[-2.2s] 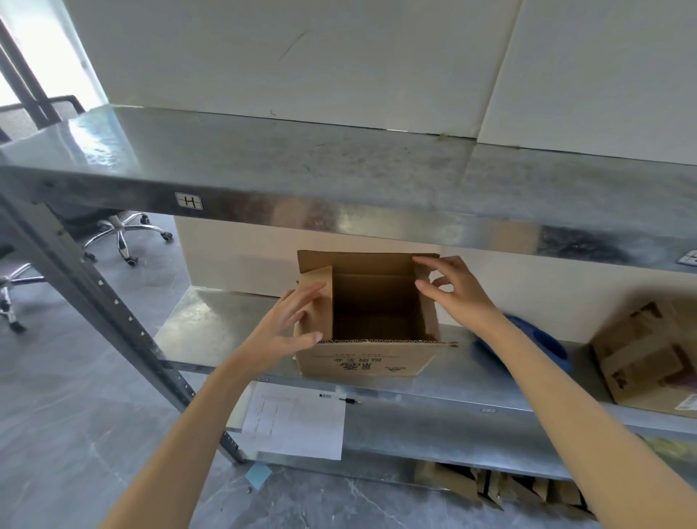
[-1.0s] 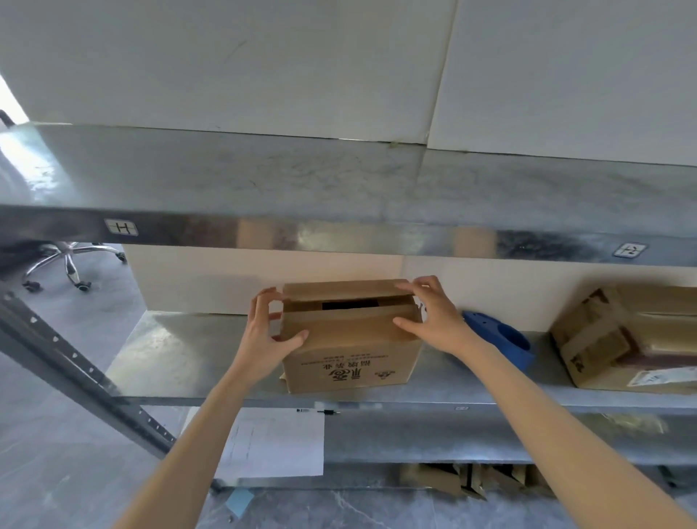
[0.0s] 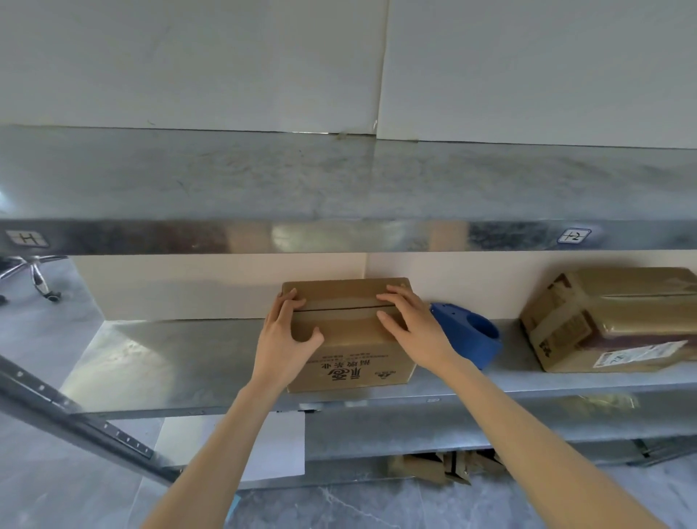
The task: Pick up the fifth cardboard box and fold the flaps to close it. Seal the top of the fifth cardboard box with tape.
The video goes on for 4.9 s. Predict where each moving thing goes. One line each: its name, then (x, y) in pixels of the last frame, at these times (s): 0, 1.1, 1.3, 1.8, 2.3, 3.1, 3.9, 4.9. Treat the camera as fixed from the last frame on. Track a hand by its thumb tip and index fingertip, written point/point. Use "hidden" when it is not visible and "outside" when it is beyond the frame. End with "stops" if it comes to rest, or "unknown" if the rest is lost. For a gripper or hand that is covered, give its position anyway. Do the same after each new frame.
blue tape dispenser: (466, 335) (460, 335) (461, 335) (460, 301) (446, 303) (365, 318) (367, 324) (342, 349)
left hand: (319, 327)/(306, 301) (327, 331)/(319, 304) (327, 333)/(320, 303) (326, 334)/(319, 305) (302, 337)/(300, 314) (304, 338)/(299, 314) (301, 332)/(301, 306) (291, 316)/(314, 296)
right hand: (381, 311)/(378, 295) (454, 349)/(447, 299) (455, 350)/(447, 300) (455, 299)/(462, 261) (439, 308)/(449, 260) (359, 321)/(335, 280) (357, 317)/(344, 288) (342, 352)/(314, 314)

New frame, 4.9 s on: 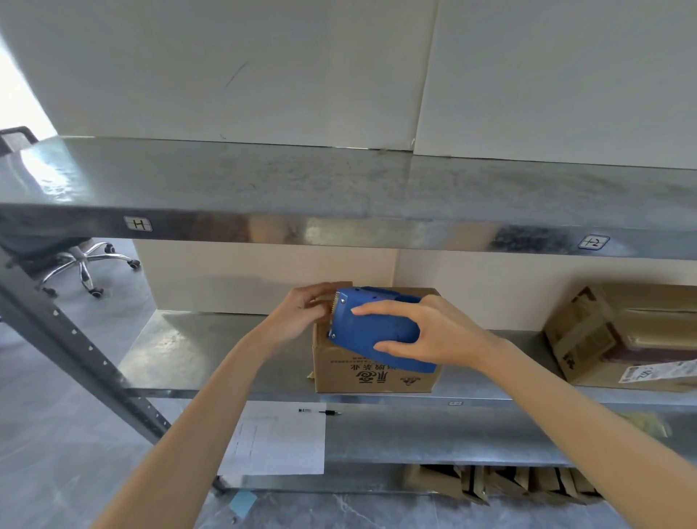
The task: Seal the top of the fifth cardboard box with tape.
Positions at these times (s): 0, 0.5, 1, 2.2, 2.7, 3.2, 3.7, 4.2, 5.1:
blue tape dispenser: (382, 329) (385, 330) (395, 311) (496, 295) (469, 290) (455, 290) (454, 290) (454, 292) (448, 309)
left hand: (330, 307)/(351, 291) (333, 321)/(347, 307) (325, 300)/(332, 280) (328, 319)/(320, 274) (326, 323)/(315, 283) (304, 309)/(299, 288) (301, 315)/(293, 302) (306, 321)/(295, 315) (355, 324)/(341, 288)
right hand: (378, 338)/(355, 303) (379, 346)/(358, 309) (383, 321)/(361, 290) (458, 316)/(443, 280) (439, 312)/(426, 282) (431, 308)/(418, 286) (429, 307)/(416, 285) (429, 308)/(416, 285) (424, 318)/(409, 295)

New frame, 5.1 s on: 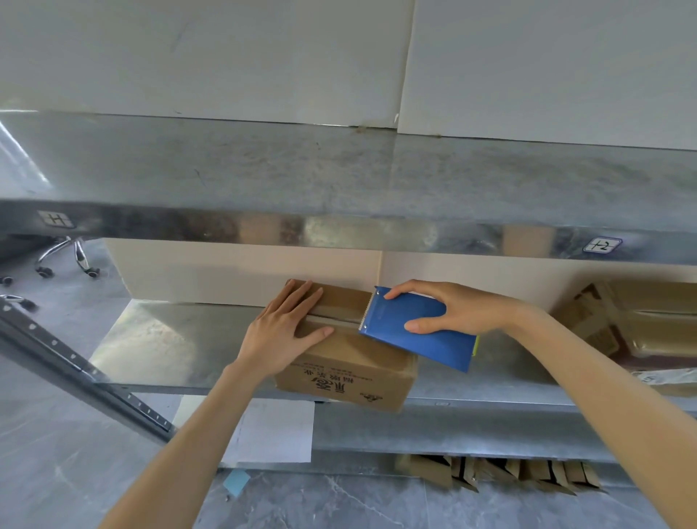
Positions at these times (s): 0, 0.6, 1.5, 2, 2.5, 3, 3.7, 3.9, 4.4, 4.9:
blue tape dispenser: (418, 327) (462, 334) (534, 350) (482, 352) (444, 335) (436, 339) (428, 338) stops
left hand: (330, 325)/(320, 283) (332, 324)/(319, 280) (333, 322)/(320, 283) (334, 324)/(321, 284) (330, 320)/(310, 285) (330, 321)/(309, 292) (326, 324)/(309, 290) (324, 326)/(308, 290) (320, 333)/(323, 299) (316, 312)/(307, 283)
right hand: (404, 322)/(389, 295) (439, 331)/(418, 303) (492, 348)/(471, 319) (445, 352)/(425, 329) (438, 342)/(429, 308) (418, 349)/(432, 308) (405, 296)/(404, 277) (372, 305)/(373, 280) (360, 333)/(344, 304) (373, 306)/(374, 278)

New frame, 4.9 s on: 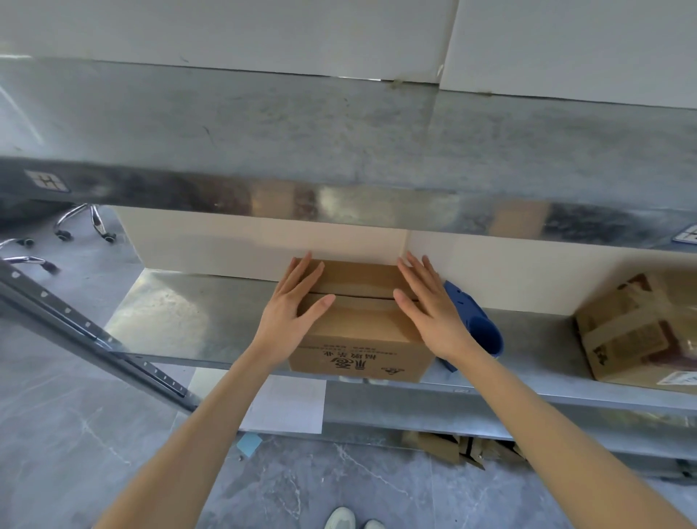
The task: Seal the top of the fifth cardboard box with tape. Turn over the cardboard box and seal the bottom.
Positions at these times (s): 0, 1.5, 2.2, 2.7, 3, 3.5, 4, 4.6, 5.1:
small brown cardboard box with black printed characters: (360, 320) (360, 321) (361, 321) (360, 320) (359, 318) (355, 319) (364, 331) (377, 335) (364, 339)
left hand: (335, 293)/(325, 261) (349, 331)/(341, 274) (349, 320)/(331, 268) (335, 306)/(323, 263) (333, 310)/(323, 259) (315, 292)/(296, 271) (330, 308)/(298, 285) (332, 334)/(299, 307) (326, 338)/(298, 310)
right hand: (397, 289)/(398, 258) (377, 327)/(363, 285) (383, 307)/(389, 268) (393, 293)/(405, 259) (407, 297)/(409, 269) (406, 308)/(405, 280) (407, 319)/(394, 296) (448, 338)/(447, 305) (457, 335)/(446, 291)

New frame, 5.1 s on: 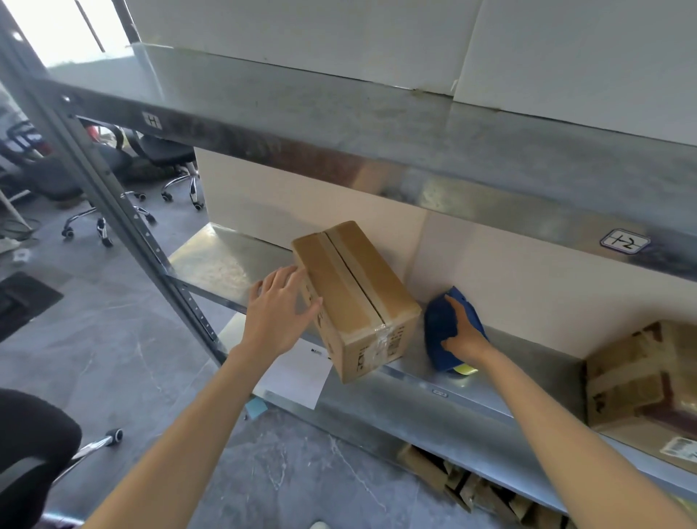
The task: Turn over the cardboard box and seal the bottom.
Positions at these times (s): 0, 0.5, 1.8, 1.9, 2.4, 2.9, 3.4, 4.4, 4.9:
small brown cardboard box with black printed characters: (355, 298) (355, 298) (355, 298) (355, 298) (355, 298) (355, 298) (355, 298) (341, 300) (343, 298)
blue tape dispenser: (451, 330) (469, 322) (381, 362) (383, 366) (401, 377) (443, 402) (488, 396) (492, 389) (488, 375)
left hand: (319, 295)/(304, 269) (327, 296)/(319, 269) (336, 315)/(362, 304) (338, 319)/(354, 315) (348, 324)/(351, 326) (299, 337)/(301, 339) (329, 342)/(327, 330) (345, 341)/(347, 327) (338, 329)/(346, 320)
right hand: (448, 339)/(450, 297) (467, 308)/(474, 275) (378, 371)/(356, 326) (380, 371)/(358, 327) (393, 383)/(370, 338) (433, 406)/(410, 363) (474, 395)/(456, 348) (477, 390)/(462, 344) (475, 377)/(458, 334)

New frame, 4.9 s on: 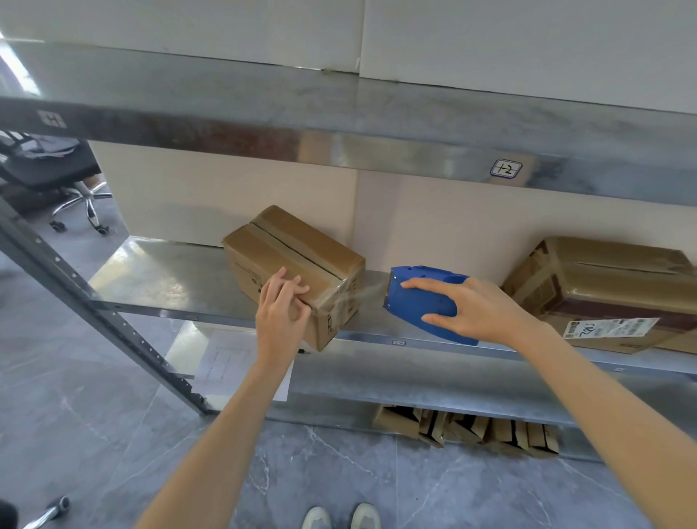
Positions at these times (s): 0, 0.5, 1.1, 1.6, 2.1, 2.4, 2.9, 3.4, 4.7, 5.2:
small brown cardboard box with black printed characters: (296, 275) (295, 272) (294, 270) (292, 276) (284, 275) (288, 273) (289, 269) (283, 268) stops
blue tape dispenser: (432, 303) (428, 301) (425, 298) (405, 294) (384, 289) (400, 280) (386, 275) (370, 276) (368, 284) (374, 278)
left hand: (298, 305)/(303, 294) (300, 304)/(304, 295) (321, 319)/(305, 290) (299, 325)/(289, 289) (288, 319)/(272, 290) (285, 320)/(271, 292) (286, 318)/(273, 290) (286, 319)/(272, 291) (286, 317)/(272, 289) (280, 311)/(271, 287)
right hand: (424, 311)/(403, 279) (419, 308)/(400, 277) (416, 305)/(395, 274) (397, 305)/(372, 275) (381, 302)/(353, 277) (397, 293)/(369, 270) (377, 294)/(350, 266) (358, 288)/(347, 257) (357, 288)/(356, 245) (319, 298)/(307, 269)

